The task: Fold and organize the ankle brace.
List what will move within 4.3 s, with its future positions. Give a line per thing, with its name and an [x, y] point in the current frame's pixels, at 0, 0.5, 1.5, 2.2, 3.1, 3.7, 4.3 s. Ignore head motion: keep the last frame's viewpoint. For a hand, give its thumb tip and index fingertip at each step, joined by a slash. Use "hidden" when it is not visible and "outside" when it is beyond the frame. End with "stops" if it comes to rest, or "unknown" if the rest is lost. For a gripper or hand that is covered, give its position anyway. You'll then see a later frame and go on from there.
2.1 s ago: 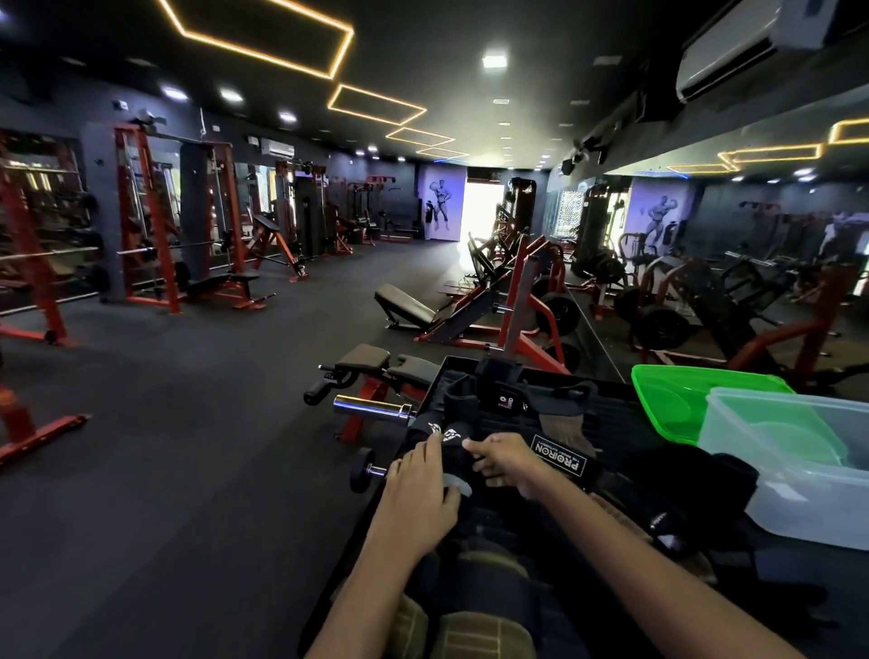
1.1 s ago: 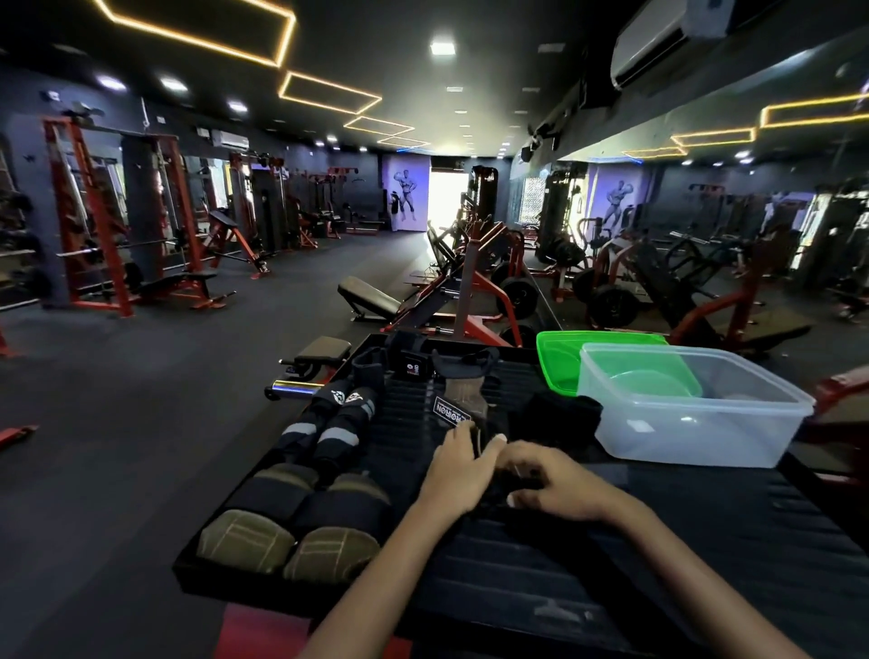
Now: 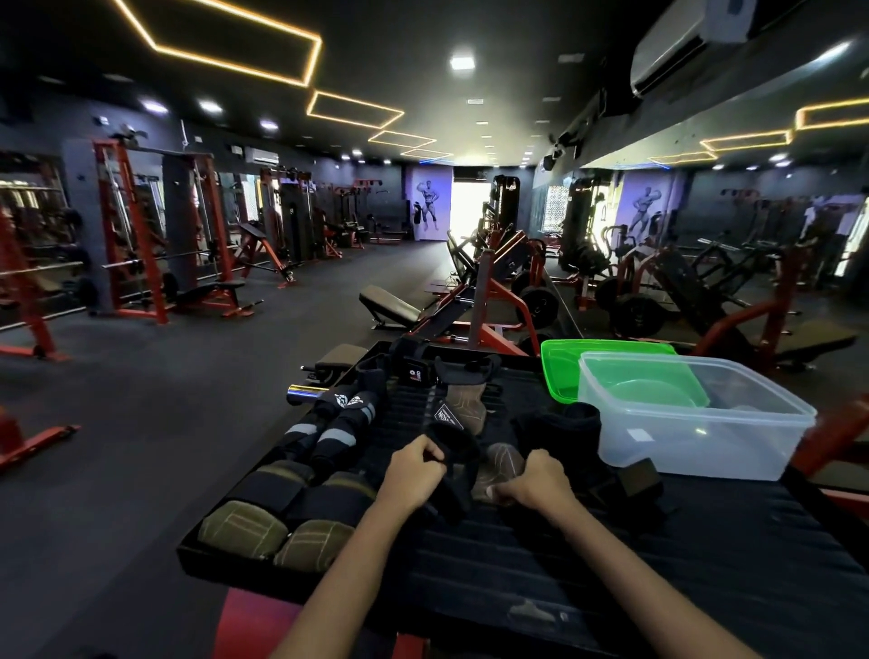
black PROIRON brace with brown pad: [478, 469] [567, 546] [535, 548] [536, 537] [540, 548] [518, 504] [529, 541]
left hand: [440, 470]/[445, 463] [503, 482]/[506, 499] [471, 456]/[480, 435] [430, 447]/[416, 445] [510, 495]/[499, 465] [478, 507]/[505, 474] [524, 528]/[522, 508]
right hand: [491, 491]/[524, 471] [605, 587]/[636, 569] [605, 511]/[661, 552] [568, 479]/[582, 475] [560, 599]/[569, 525] [547, 525]/[537, 496] [565, 564]/[576, 591]

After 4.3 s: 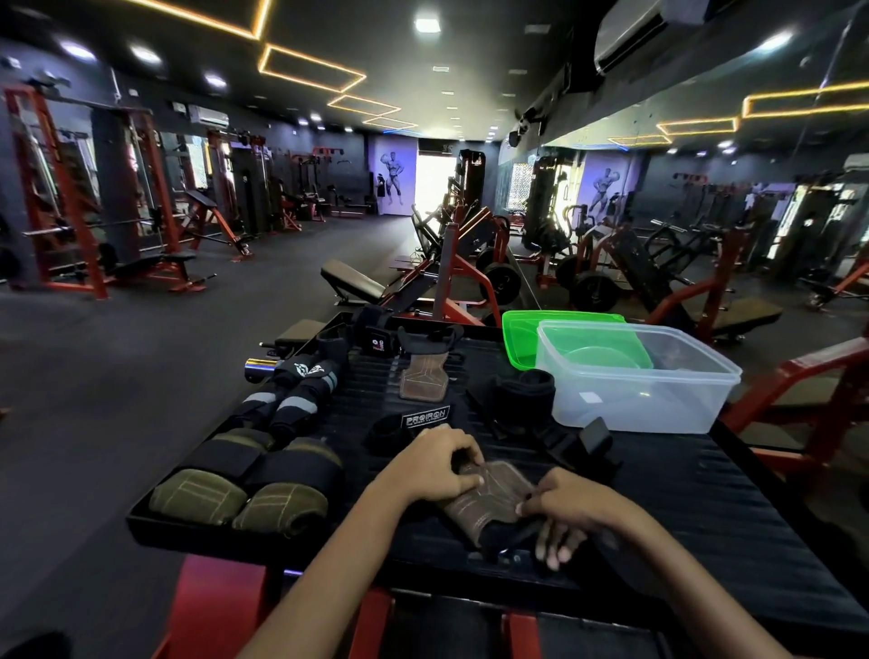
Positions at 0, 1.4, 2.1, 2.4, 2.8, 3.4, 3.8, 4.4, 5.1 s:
black PROIRON brace with brown pad: [486, 496] [479, 497] [484, 490] [484, 488] [473, 479] [469, 487] [468, 492] [446, 490] [474, 467]
left hand: [482, 483]/[480, 465] [461, 544]/[466, 486] [458, 515]/[470, 467] [459, 513]/[470, 465] [437, 475]/[423, 471] [418, 487]/[423, 495] [423, 500]/[423, 487] [424, 484]/[410, 473] [453, 476]/[438, 426]
right hand: [518, 513]/[528, 536] [471, 379]/[462, 374] [493, 352]/[514, 306] [503, 321]/[509, 322] [477, 412]/[483, 385] [444, 455]/[467, 448] [430, 447]/[459, 457] [419, 519]/[404, 470] [449, 420]/[450, 427]

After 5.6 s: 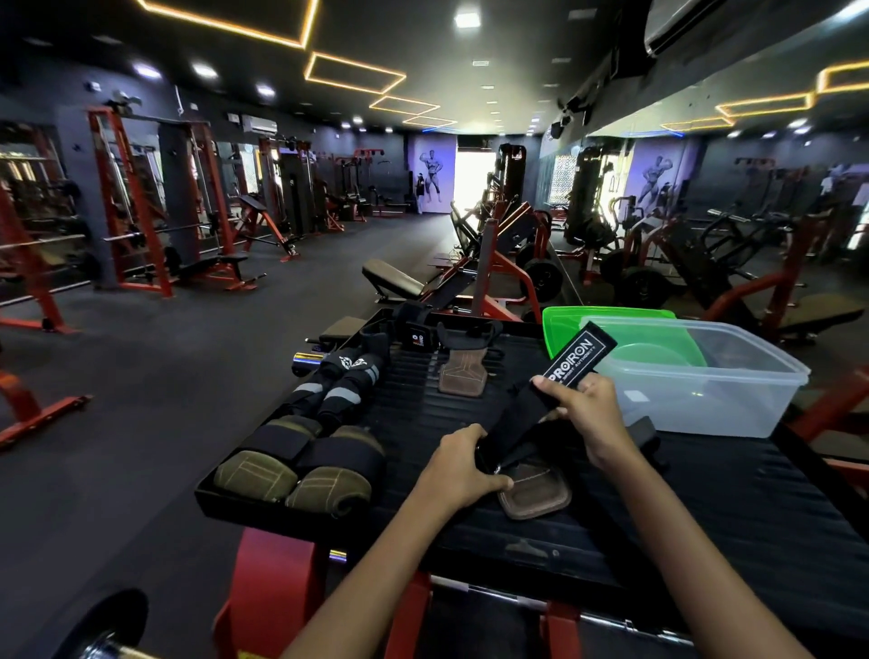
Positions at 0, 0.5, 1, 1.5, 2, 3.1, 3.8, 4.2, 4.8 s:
black PROIRON brace with brown pad: [523, 459] [526, 466] [510, 450] [508, 449] [508, 449] [493, 446] [497, 461] [494, 451] [483, 445]
left hand: [513, 483]/[492, 448] [512, 483]/[484, 446] [500, 467]/[466, 441] [498, 474]/[466, 445] [496, 462]/[465, 432] [474, 443]/[486, 421] [506, 452]/[492, 423] [501, 440]/[481, 411] [487, 435]/[481, 423]
right hand: [534, 383]/[541, 386] [538, 427]/[546, 433] [516, 407]/[519, 410] [520, 393]/[523, 405] [524, 405]/[521, 409] [479, 464]/[488, 431] [485, 484]/[496, 433] [504, 427]/[495, 423] [496, 438]/[493, 419]

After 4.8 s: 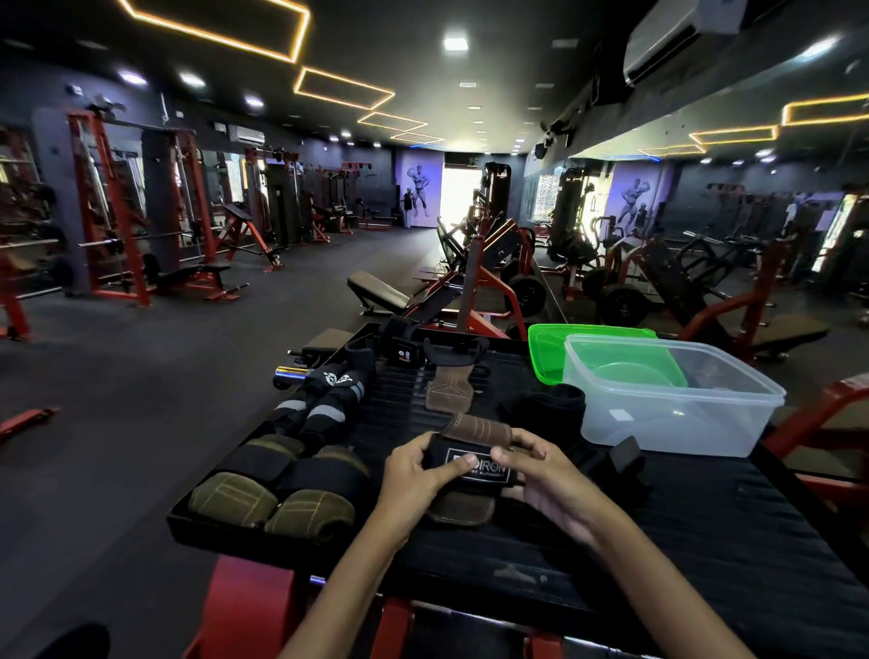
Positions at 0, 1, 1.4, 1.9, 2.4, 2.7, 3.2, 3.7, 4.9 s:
black PROIRON brace with brown pad: [470, 466] [368, 425] [388, 420] [390, 421] [368, 424] stops
black PROIRON brace with brown pad: [451, 376] [451, 376] [446, 372] [442, 373] [456, 449] [501, 514] [519, 521] [534, 510] [479, 499]
left hand: [475, 457]/[469, 444] [343, 400]/[347, 394] [395, 409]/[395, 381] [395, 409]/[393, 382] [437, 415]/[435, 408] [483, 468]/[472, 441] [509, 507]/[493, 459] [502, 497]/[501, 453] [452, 462]/[445, 449]
right hand: [484, 459]/[481, 440] [386, 416]/[394, 441] [432, 402]/[469, 386] [437, 401]/[458, 395] [479, 494]/[486, 480] [530, 542]/[528, 528] [507, 426]/[515, 430] [554, 388]/[570, 388] [486, 488]/[476, 485]

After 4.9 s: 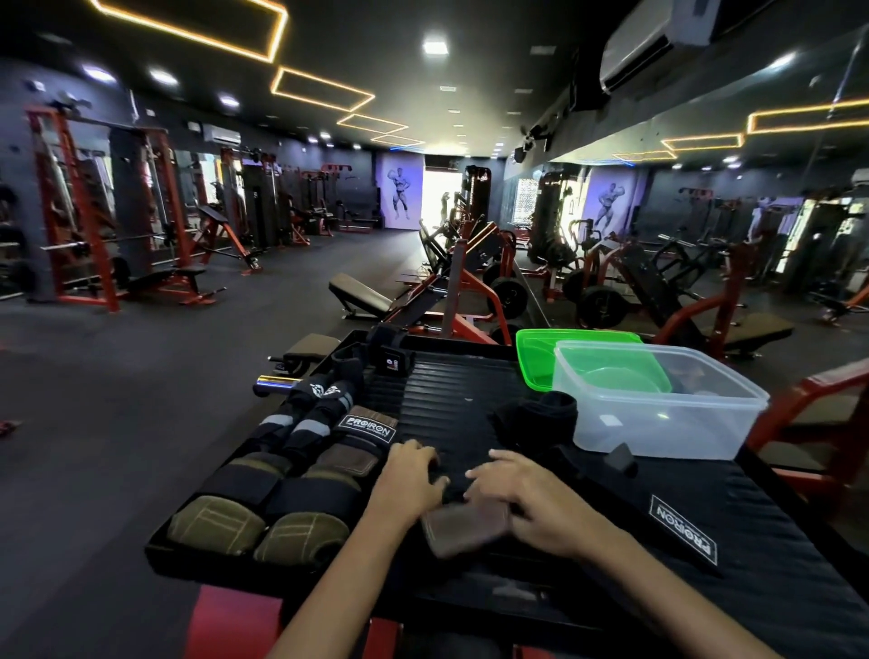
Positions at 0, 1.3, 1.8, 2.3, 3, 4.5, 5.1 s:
black PROIRON brace with brown pad: [475, 514] [470, 490] [472, 493] [495, 493] [510, 502] [475, 500] [480, 501]
left hand: [446, 475]/[438, 461] [455, 474]/[430, 470] [456, 477]/[443, 443] [449, 476]/[446, 448] [451, 476]/[445, 450] [420, 468]/[425, 454] [421, 479]/[431, 477]
right hand: [484, 503]/[473, 500] [474, 481]/[472, 473] [477, 478]/[476, 470] [578, 575]/[574, 520] [728, 522]/[669, 512] [457, 458]/[462, 472] [432, 470]/[446, 477]

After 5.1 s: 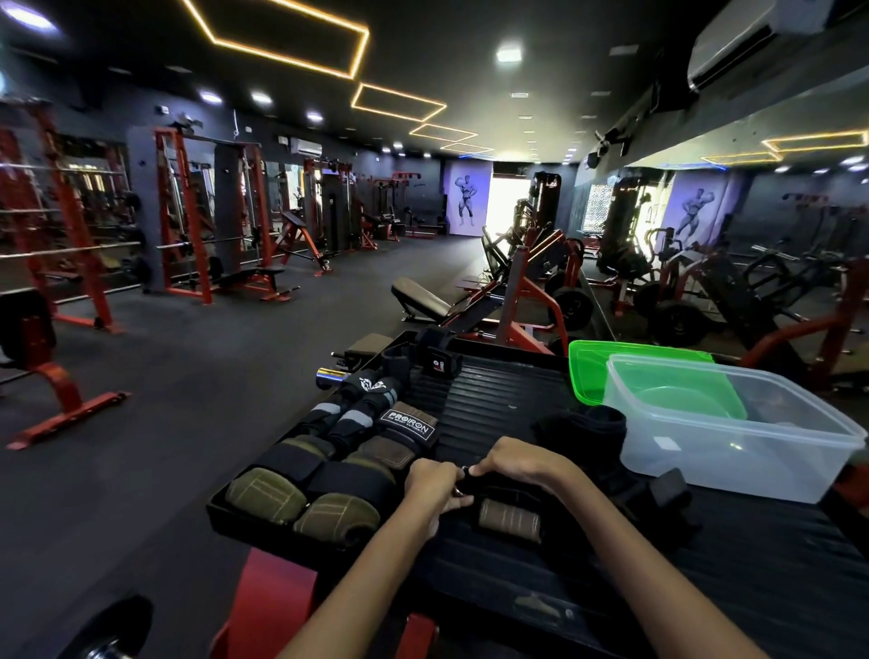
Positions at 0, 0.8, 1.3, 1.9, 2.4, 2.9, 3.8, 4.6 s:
black PROIRON brace with brown pad: [511, 508] [512, 505] [523, 491] [524, 507] [525, 540] [522, 539] [515, 527] [531, 493]
left hand: [454, 479]/[464, 478] [473, 461]/[465, 444] [507, 466]/[493, 451] [497, 487]/[497, 464] [502, 508]/[516, 491] [490, 508]/[511, 501] [479, 489]/[488, 484] [489, 438]/[504, 478]
right hand: [466, 472]/[480, 481] [474, 450]/[469, 451] [498, 426]/[505, 432] [522, 421]/[528, 424] [512, 456]/[540, 448] [541, 399]/[555, 407] [542, 485]/[527, 488] [537, 465]/[549, 445]

